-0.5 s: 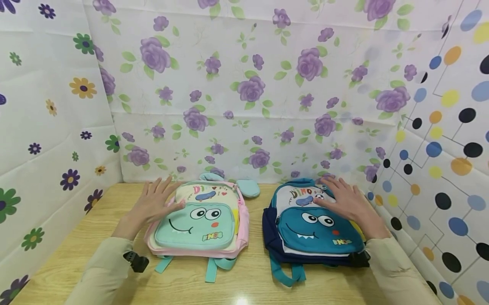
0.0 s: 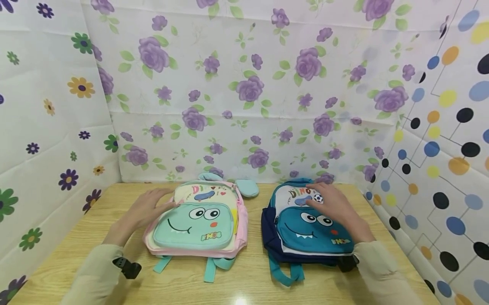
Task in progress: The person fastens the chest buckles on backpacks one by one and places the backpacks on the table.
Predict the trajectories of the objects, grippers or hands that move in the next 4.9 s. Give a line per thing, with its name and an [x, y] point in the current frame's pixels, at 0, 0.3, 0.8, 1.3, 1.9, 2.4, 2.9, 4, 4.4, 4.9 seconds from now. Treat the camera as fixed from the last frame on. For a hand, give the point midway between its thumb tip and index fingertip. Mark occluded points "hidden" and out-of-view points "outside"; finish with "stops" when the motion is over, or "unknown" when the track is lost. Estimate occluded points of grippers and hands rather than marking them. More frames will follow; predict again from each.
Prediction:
left hand: [173, 195] [169, 197] [164, 201] [160, 206] [157, 207] [156, 210] [157, 211] [162, 209] [161, 207] [160, 201]
right hand: [301, 193] [291, 193] [277, 196] [261, 201] [246, 207] [236, 212] [229, 215] [223, 220] [222, 220] [219, 222]

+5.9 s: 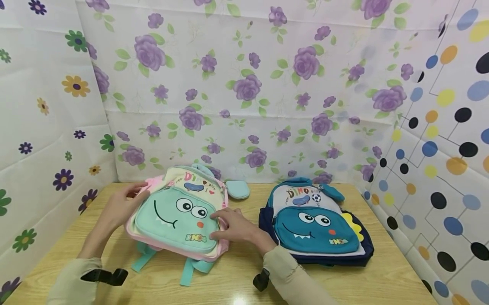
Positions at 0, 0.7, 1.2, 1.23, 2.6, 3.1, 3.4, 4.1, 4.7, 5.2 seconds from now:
pink and mint dinosaur backpack: [180, 213] [176, 208] [174, 205] [174, 205] [176, 203] [179, 202] [182, 202] [190, 203] [197, 205] [204, 206]
left hand: [149, 185] [149, 175] [154, 169] [154, 168] [192, 161] [199, 161] [204, 162] [218, 167] [228, 170] [239, 173]
right hand: [208, 224] [204, 223] [199, 223] [198, 223] [206, 209] [214, 192] [215, 183] [225, 170] [231, 166] [238, 167]

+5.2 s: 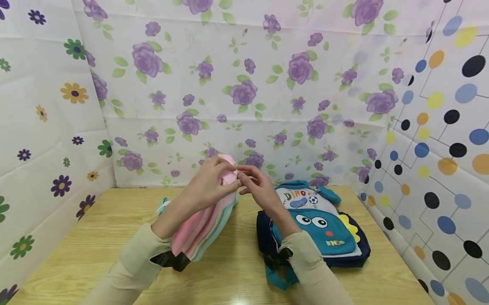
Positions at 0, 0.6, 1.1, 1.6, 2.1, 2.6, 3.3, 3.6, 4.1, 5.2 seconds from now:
pink and mint dinosaur backpack: [202, 209] [209, 212] [212, 215] [210, 218] [205, 221] [199, 224] [192, 226] [189, 226] stops
left hand: [236, 176] [216, 178] [189, 190] [174, 207] [172, 211] [166, 213] [161, 215] [159, 216] [158, 216] [165, 214]
right hand: [235, 171] [244, 177] [247, 182] [247, 191] [243, 202] [238, 212] [232, 220] [230, 222] [229, 224] [213, 212]

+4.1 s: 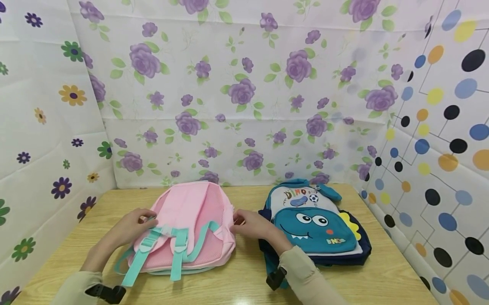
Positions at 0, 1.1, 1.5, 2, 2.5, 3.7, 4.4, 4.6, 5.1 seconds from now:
left hand: [158, 216] [165, 215] [162, 215] [161, 225] [164, 229] [170, 233] [165, 229] [166, 227] [170, 224]
right hand: [229, 223] [213, 212] [200, 213] [185, 218] [173, 225] [171, 227] [174, 229] [178, 227] [181, 225]

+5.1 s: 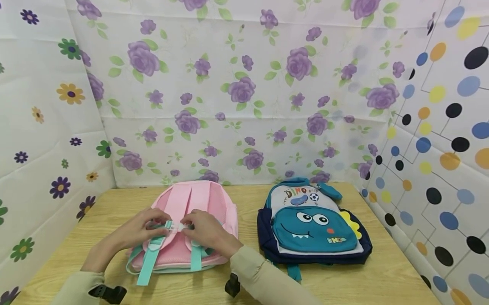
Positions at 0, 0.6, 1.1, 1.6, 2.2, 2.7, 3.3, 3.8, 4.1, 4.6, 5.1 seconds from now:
left hand: [170, 223] [175, 228] [178, 226] [182, 226] [194, 216] [213, 212] [229, 209] [240, 209] [247, 210] [259, 212] [268, 216]
right hand: [181, 225] [183, 224] [183, 223] [186, 223] [205, 214] [227, 206] [254, 201] [276, 201] [289, 202] [310, 204] [330, 208]

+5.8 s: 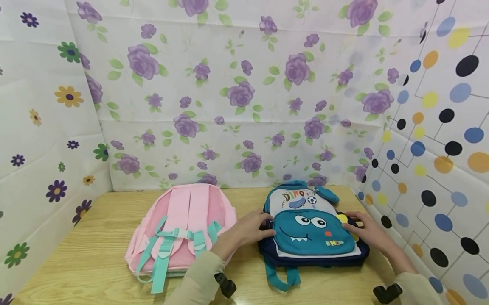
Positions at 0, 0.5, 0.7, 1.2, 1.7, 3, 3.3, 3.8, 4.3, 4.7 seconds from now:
teal and navy dinosaur backpack: [311, 225] [311, 225] [313, 225] [320, 224] [324, 221] [333, 211] [335, 210] [334, 209] [328, 208] [324, 207]
left hand: [271, 224] [275, 228] [276, 231] [282, 234] [287, 234] [297, 234] [300, 234] [303, 235] [307, 236] [309, 235]
right hand: [337, 216] [337, 216] [338, 214] [344, 207] [349, 197] [349, 179] [346, 176] [338, 171] [324, 167] [312, 166]

